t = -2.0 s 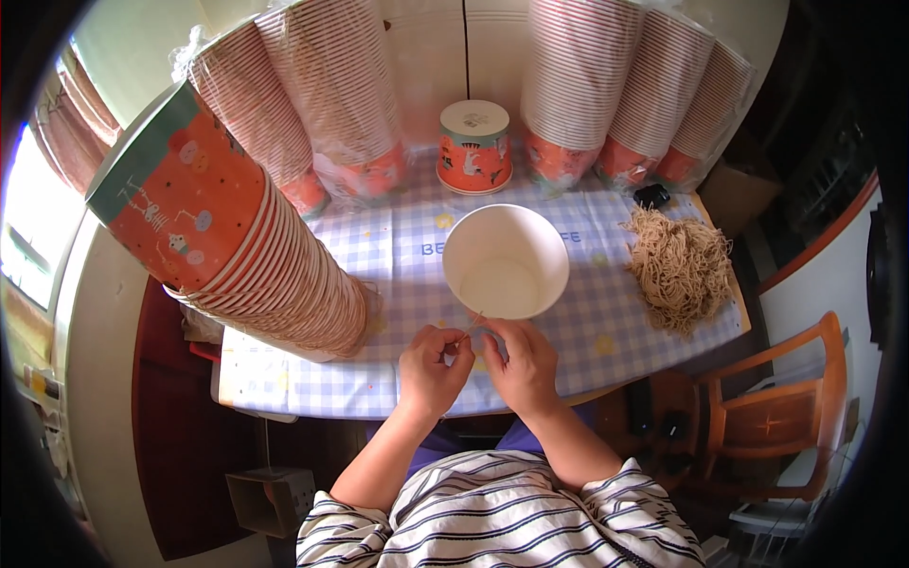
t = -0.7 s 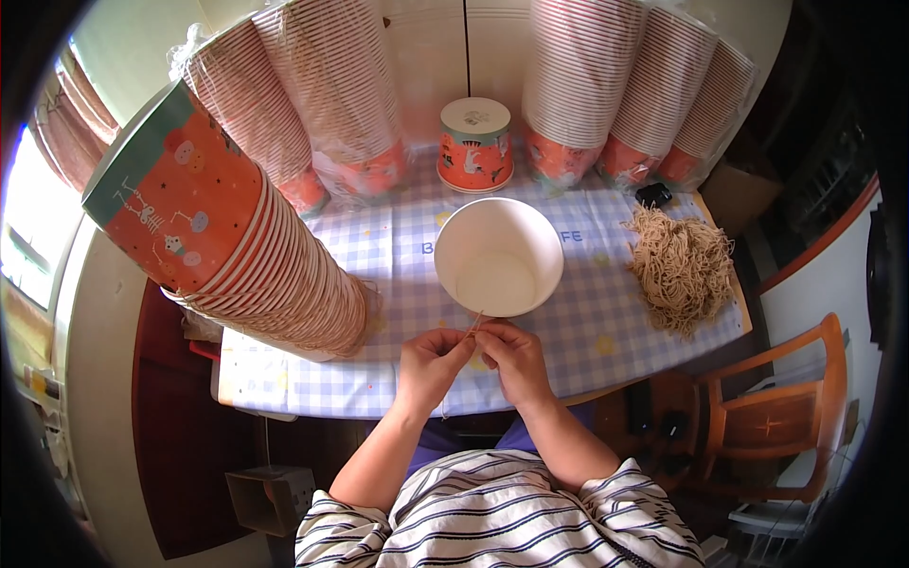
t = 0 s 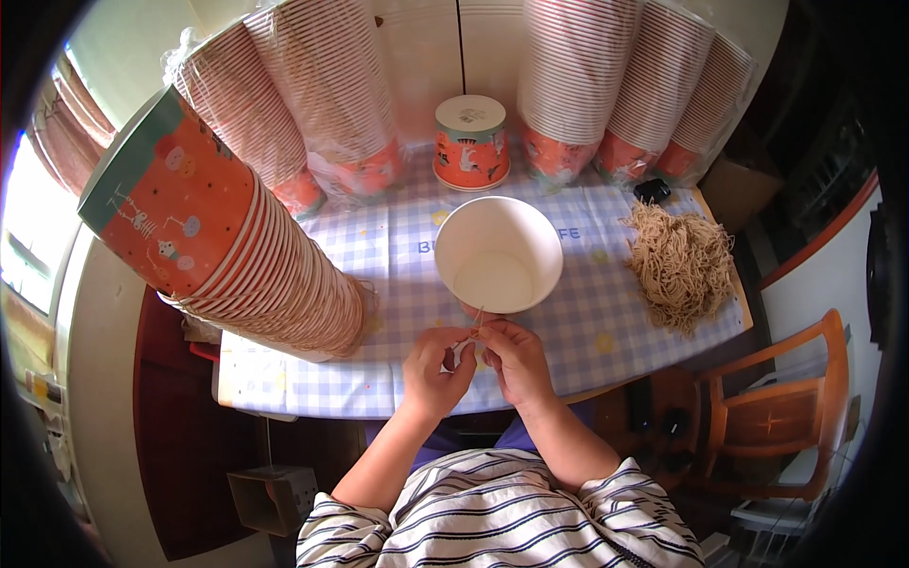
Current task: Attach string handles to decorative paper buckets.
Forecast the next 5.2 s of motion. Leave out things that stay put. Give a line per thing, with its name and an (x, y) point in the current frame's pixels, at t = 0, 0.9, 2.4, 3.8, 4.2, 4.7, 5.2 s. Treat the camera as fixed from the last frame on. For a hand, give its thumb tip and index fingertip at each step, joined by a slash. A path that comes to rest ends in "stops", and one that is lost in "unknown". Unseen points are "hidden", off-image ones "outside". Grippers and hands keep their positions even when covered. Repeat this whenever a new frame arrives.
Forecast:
piece of tan twine: (476, 328) (473, 327) (471, 328) (477, 341) (484, 338) (484, 339) (491, 347)
left hand: (469, 343)/(464, 332) (462, 335)/(459, 326) (461, 334)/(464, 331) (470, 363)/(470, 366) (471, 376)/(469, 373) (462, 357)/(463, 347) (485, 326)/(505, 294)
right hand: (483, 330)/(477, 330) (486, 324)/(479, 321) (478, 331)/(474, 328) (476, 329)/(473, 328) (486, 309)/(480, 315) (494, 313)/(488, 314) (496, 317)/(491, 317)

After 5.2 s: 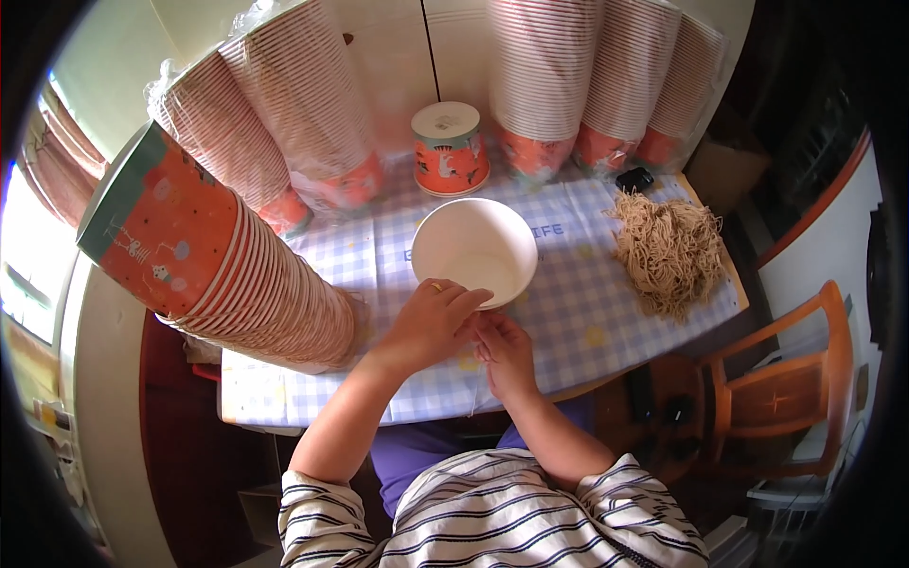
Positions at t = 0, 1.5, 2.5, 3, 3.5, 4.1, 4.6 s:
piece of tan twine: (480, 348) (479, 349) (483, 366) (484, 369) (485, 326) (506, 340) (522, 314)
left hand: (471, 328)/(487, 295) (469, 317)/(488, 292) (471, 322)/(488, 298) (472, 323)/(490, 296) (472, 318)/(486, 290) (494, 410)/(513, 393) (418, 413)/(425, 431)
right hand: (482, 318)/(478, 319) (480, 328)/(476, 329) (480, 323)/(478, 330) (480, 325)/(476, 330) (483, 324)/(479, 323) (516, 346)/(504, 357) (534, 318)/(529, 319)

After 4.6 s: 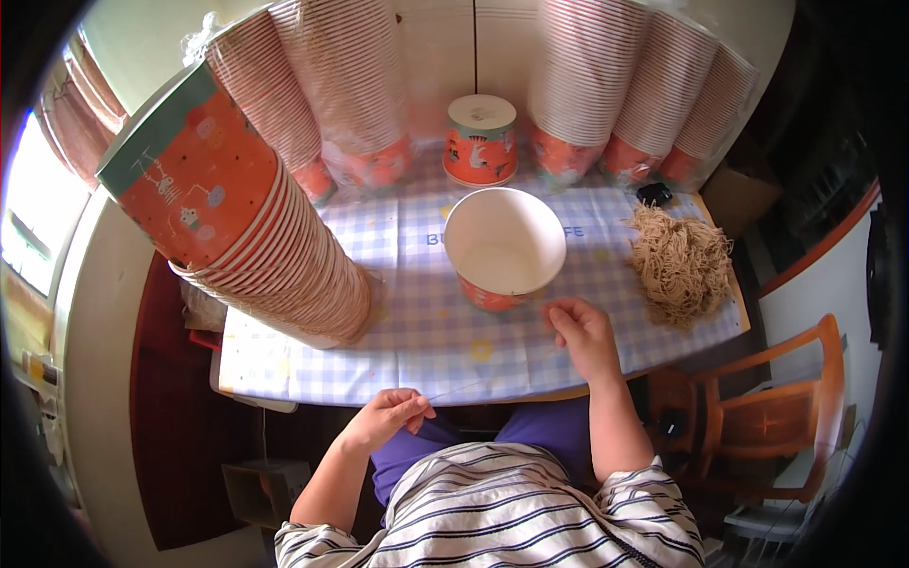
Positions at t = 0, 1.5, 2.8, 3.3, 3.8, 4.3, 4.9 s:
orange paper bucket with white interior: (504, 248) (504, 248) (504, 248) (504, 248) (499, 252) (501, 302) (505, 317)
piece of tan twine: (540, 307) (502, 374) (492, 374) (506, 366) (534, 243) (520, 250) (508, 269)
left hand: (426, 398)/(431, 417) (460, 376)/(481, 393) (479, 382)/(483, 389) (494, 380)/(492, 376) (482, 206)/(485, 193) (449, 265)/(448, 257) (459, 272)/(448, 275)
right hand: (551, 312)/(546, 313) (509, 375)/(507, 374) (491, 386)/(495, 379) (517, 380)/(517, 374) (545, 222)/(546, 220) (517, 247)/(520, 248) (510, 263)/(513, 261)

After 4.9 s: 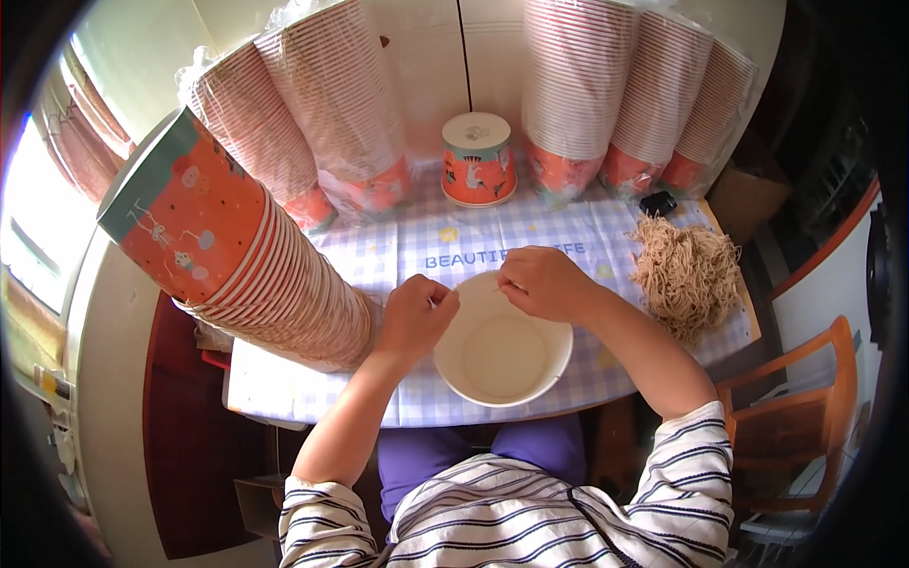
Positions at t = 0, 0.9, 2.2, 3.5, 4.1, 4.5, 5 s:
orange paper bucket with white interior: (503, 341) (509, 347) (519, 348) (503, 312) stops
piece of tan twine: (504, 293) (481, 300) (456, 363) (443, 365) (449, 354) (450, 355) (476, 335)
left hand: (456, 297)/(445, 300) (438, 319)/(442, 310) (442, 361)/(450, 360) (451, 369)/(458, 355) (452, 372)/(453, 362) (454, 374)/(454, 366) (460, 386)/(455, 379)
right hand: (506, 286)/(509, 284) (481, 304)/(484, 298) (456, 388)/(476, 356) (441, 362)/(433, 359) (475, 353)/(468, 347) (469, 365)/(463, 356) (488, 396)/(489, 393)

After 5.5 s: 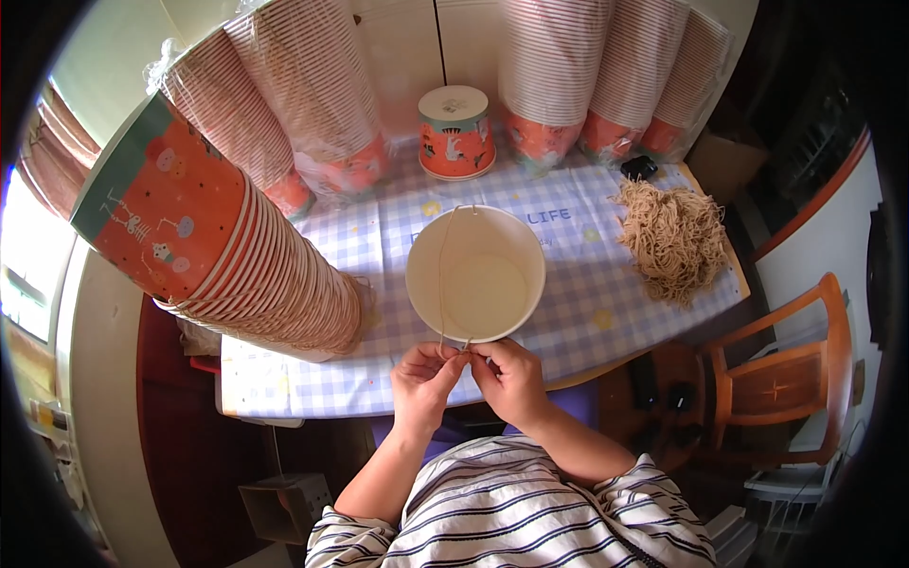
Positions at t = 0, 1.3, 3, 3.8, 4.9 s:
piece of tan twine: (440, 291) (469, 292) (462, 293) (452, 299) (435, 294)
left hand: (459, 357)/(453, 351) (461, 356)/(459, 349) (460, 347)/(461, 340) (462, 361)/(459, 359) (475, 356)/(475, 335)
right hand: (472, 357)/(472, 346) (483, 342)/(469, 345) (483, 339)/(482, 340) (481, 349)/(472, 346) (489, 329)/(481, 331)

